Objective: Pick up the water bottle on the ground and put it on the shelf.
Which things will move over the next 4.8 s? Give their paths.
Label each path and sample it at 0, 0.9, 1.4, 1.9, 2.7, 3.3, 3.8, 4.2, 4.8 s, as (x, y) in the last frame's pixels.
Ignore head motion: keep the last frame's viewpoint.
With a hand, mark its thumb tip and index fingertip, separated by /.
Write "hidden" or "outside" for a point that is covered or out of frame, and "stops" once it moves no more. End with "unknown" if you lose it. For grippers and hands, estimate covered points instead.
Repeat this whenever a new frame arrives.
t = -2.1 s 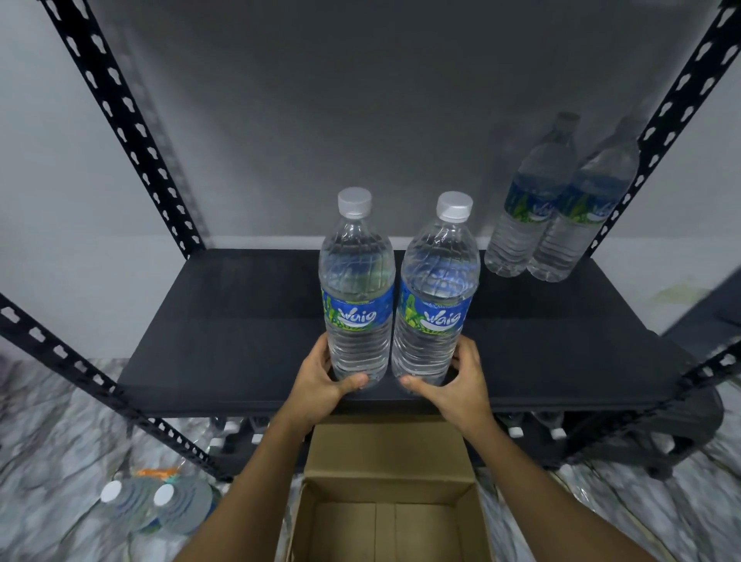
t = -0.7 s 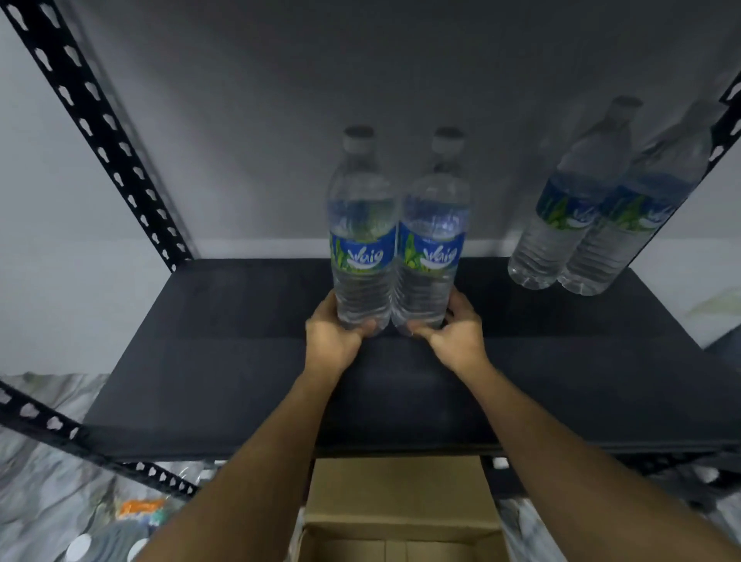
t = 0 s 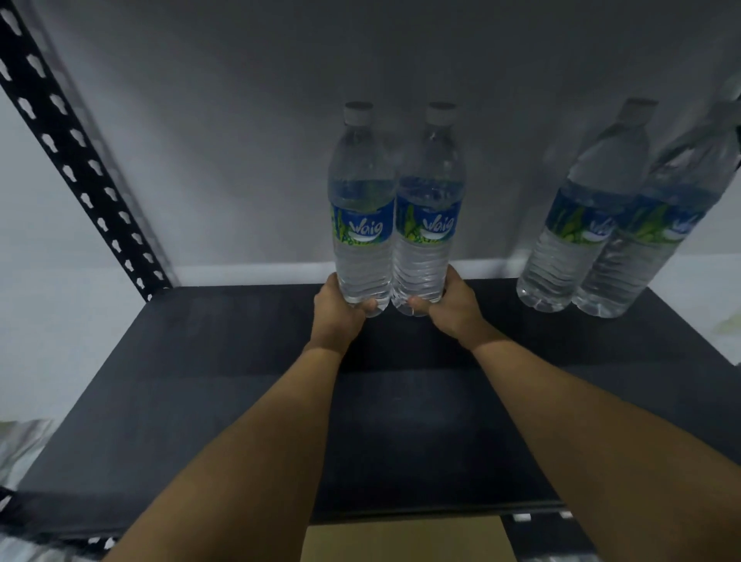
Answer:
large water bottle with blue label: (362, 216) (361, 172) stops
large water bottle with blue label: (427, 216) (432, 175) stops
large water bottle with blue label: outside outside outside outside outside outside outside outside (306, 410)
large water bottle with blue label: outside outside outside outside outside outside outside outside (477, 380)
left hand: (371, 308)/(349, 284) (365, 505)/(351, 458) outside outside outside outside outside outside (367, 395)/(290, 292)
right hand: (409, 301)/(427, 269) (423, 494)/(434, 452) outside outside outside outside outside outside/(156, 520) (428, 366)/(484, 259)

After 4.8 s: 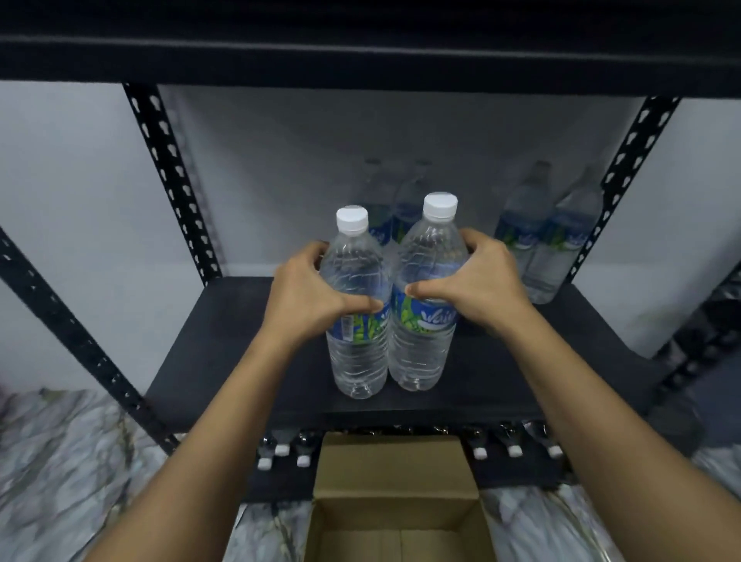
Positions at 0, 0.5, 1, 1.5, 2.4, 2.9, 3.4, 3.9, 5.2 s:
large water bottle with blue label: (357, 307) (371, 302) (369, 302) stops
left hand: (381, 304)/(345, 262) (394, 296)/(359, 262) (391, 350)/(347, 300) (387, 382)/(350, 344) (383, 379)/(352, 343) (391, 382)/(349, 339) (372, 382)/(351, 341) (387, 377)/(348, 338) (376, 386)/(351, 345)
right hand: (407, 289)/(432, 248) (412, 295)/(433, 268) (412, 341)/(450, 288) (408, 386)/(435, 341) (405, 385)/(436, 339) (405, 386)/(436, 339) (406, 386)/(436, 339) (407, 386)/(436, 342) (408, 387)/(429, 343)

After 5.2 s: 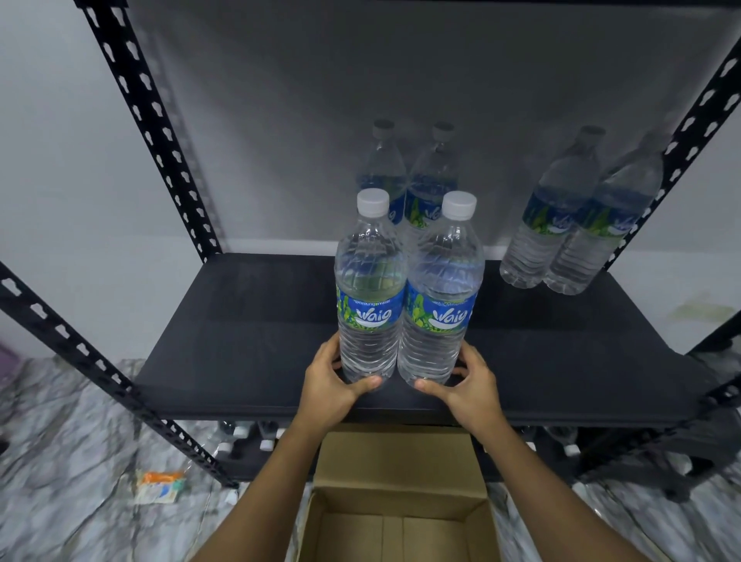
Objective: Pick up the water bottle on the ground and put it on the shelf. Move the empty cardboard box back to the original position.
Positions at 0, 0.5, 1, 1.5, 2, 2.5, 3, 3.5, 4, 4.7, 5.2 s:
large water bottle with blue label: (370, 292) (342, 288) (223, 254) (217, 207) (220, 202) (224, 223) stops
large water bottle with blue label: (442, 294) (411, 288) (286, 251) (267, 207) (268, 201) (272, 225) stops
empty open cardboard box: (398, 505) (398, 505) (398, 505) (398, 505) (398, 505) (398, 505) (398, 505) (398, 505) outside outside outside
left hand: (380, 383)/(355, 336) (357, 376)/(338, 332) (259, 334)/(236, 296) (245, 280)/(226, 253) (247, 274)/(228, 248) (266, 319)/(250, 297) (321, 387)/(309, 365) (344, 481)/(336, 456) outside outside outside
right hand: (415, 386)/(442, 337) (387, 380)/(411, 336) (282, 335)/(310, 295) (267, 280)/(287, 256) (267, 276)/(287, 254) (315, 327)/(327, 310) (368, 396)/(376, 372) (431, 489)/(436, 457) outside outside outside

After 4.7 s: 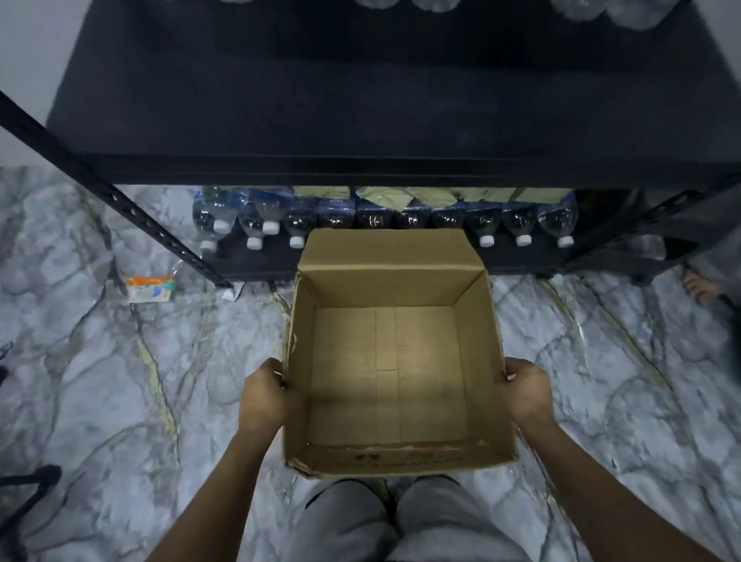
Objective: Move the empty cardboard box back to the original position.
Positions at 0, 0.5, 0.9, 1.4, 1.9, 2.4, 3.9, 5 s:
empty open cardboard box: (394, 362) (400, 386) (464, 459) hidden hidden hidden outside (684, 420)
left hand: (290, 388)/(287, 381) (284, 399)/(279, 404) (265, 549)/outside unknown
right hand: (503, 379)/(497, 384) (538, 393)/(537, 403) (728, 505)/(730, 525) unknown

